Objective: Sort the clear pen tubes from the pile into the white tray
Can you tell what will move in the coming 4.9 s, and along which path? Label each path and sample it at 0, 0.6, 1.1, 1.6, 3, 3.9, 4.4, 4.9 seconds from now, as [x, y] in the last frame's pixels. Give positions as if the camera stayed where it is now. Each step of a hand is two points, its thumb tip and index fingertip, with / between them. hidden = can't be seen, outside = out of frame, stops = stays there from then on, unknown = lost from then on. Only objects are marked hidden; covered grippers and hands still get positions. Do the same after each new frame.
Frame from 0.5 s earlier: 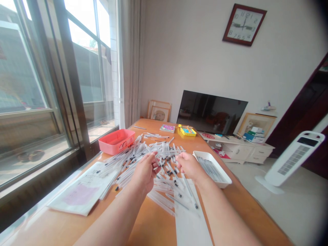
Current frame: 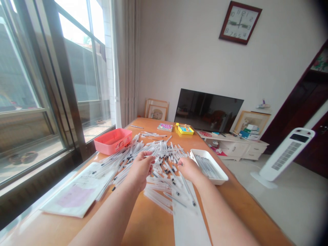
clear pen tube: [153, 158] [152, 161] [161, 155] [165, 156] [165, 157] [166, 158] [168, 162] [214, 162]
left hand: [157, 158]/[153, 154] [155, 157]/[152, 156] [158, 155]/[155, 158] [159, 157]/[156, 160] [162, 158]/[161, 159] [166, 161]/[163, 162] [165, 159]/[162, 160] [164, 158]/[161, 160]
right hand: [179, 168]/[179, 168] [178, 168]/[177, 170] [180, 154]/[178, 153] [182, 151]/[182, 152] [174, 150]/[173, 153] [169, 153]/[169, 157] [174, 163]/[171, 167] [218, 165]/[218, 166]

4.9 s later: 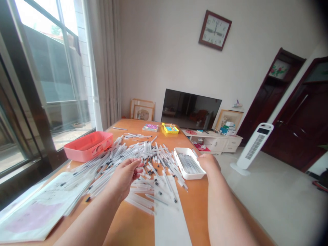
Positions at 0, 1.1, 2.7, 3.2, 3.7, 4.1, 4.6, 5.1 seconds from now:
clear pen tube: [195, 159] [187, 154] hidden hidden hidden hidden hidden hidden
clear pen tube: hidden hidden hidden hidden [112, 158] [111, 160] [116, 160] [137, 164]
left hand: [143, 160]/[141, 163] [134, 158]/[132, 160] [136, 159]/[134, 162] unknown
right hand: [198, 161]/[198, 162] [190, 150]/[188, 151] [145, 169]/[146, 171] [146, 183]/[146, 184] [147, 176]/[148, 177] [148, 169]/[148, 171] [149, 167]/[150, 167] [156, 148]/[152, 152]

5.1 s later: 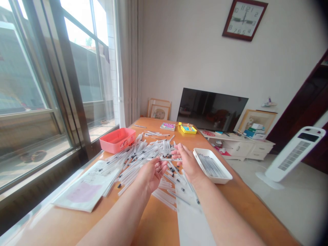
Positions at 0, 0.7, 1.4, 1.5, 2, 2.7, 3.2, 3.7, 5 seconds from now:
left hand: [160, 159]/[160, 159] [156, 156]/[155, 157] [157, 156]/[156, 156] [157, 156]/[156, 155] [158, 155]/[156, 155] [157, 154]/[156, 156] [158, 154]/[156, 156] [157, 152]/[155, 155] [160, 154]/[158, 155]
right hand: [180, 145]/[175, 149] [176, 174]/[177, 174] [173, 157]/[174, 155] [172, 157]/[173, 155] [171, 159]/[172, 157] [169, 157]/[171, 157] [170, 155]/[171, 159] [173, 150]/[172, 158] [172, 152]/[173, 161]

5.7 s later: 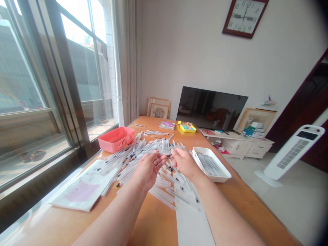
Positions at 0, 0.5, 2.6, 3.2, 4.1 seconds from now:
clear pen tube: hidden hidden [151, 156] [153, 156] [159, 157]
left hand: [159, 153]/[157, 153] [161, 152]/[159, 152] [152, 153]/[153, 155] [155, 154]/[152, 156] [156, 152]/[154, 155]
right hand: [172, 149]/[172, 159] [173, 148]/[173, 157] [173, 173]/[174, 174] [165, 167]/[165, 166] [164, 160]/[164, 162]

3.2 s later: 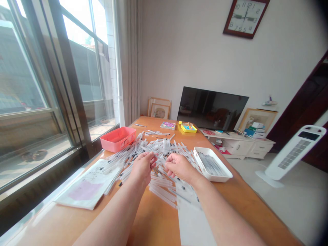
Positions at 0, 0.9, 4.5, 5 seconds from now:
clear pen tube: [155, 155] [161, 156] [206, 159] hidden
right hand: [167, 166]/[167, 165] [166, 160]/[166, 161] [208, 161]/[209, 162] [198, 155]/[196, 156]

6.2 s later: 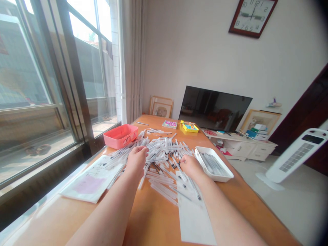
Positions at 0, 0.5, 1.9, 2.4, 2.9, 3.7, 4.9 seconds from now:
clear pen tube: hidden hidden hidden [176, 161] [184, 151] [190, 143] [185, 148]
clear pen tube: hidden hidden hidden hidden hidden [169, 178] [160, 160]
left hand: [149, 149]/[148, 148] [155, 151]/[153, 151] [154, 150]/[152, 150] [156, 150]/[154, 151] [164, 158]/[163, 158] [162, 179]/[165, 178] [159, 154]/[156, 155]
right hand: [183, 164]/[183, 165] [178, 168]/[182, 170] [179, 164]/[178, 165] [182, 160]/[182, 162] [182, 159]/[182, 159] [185, 152]/[185, 153] [179, 152]/[180, 153]

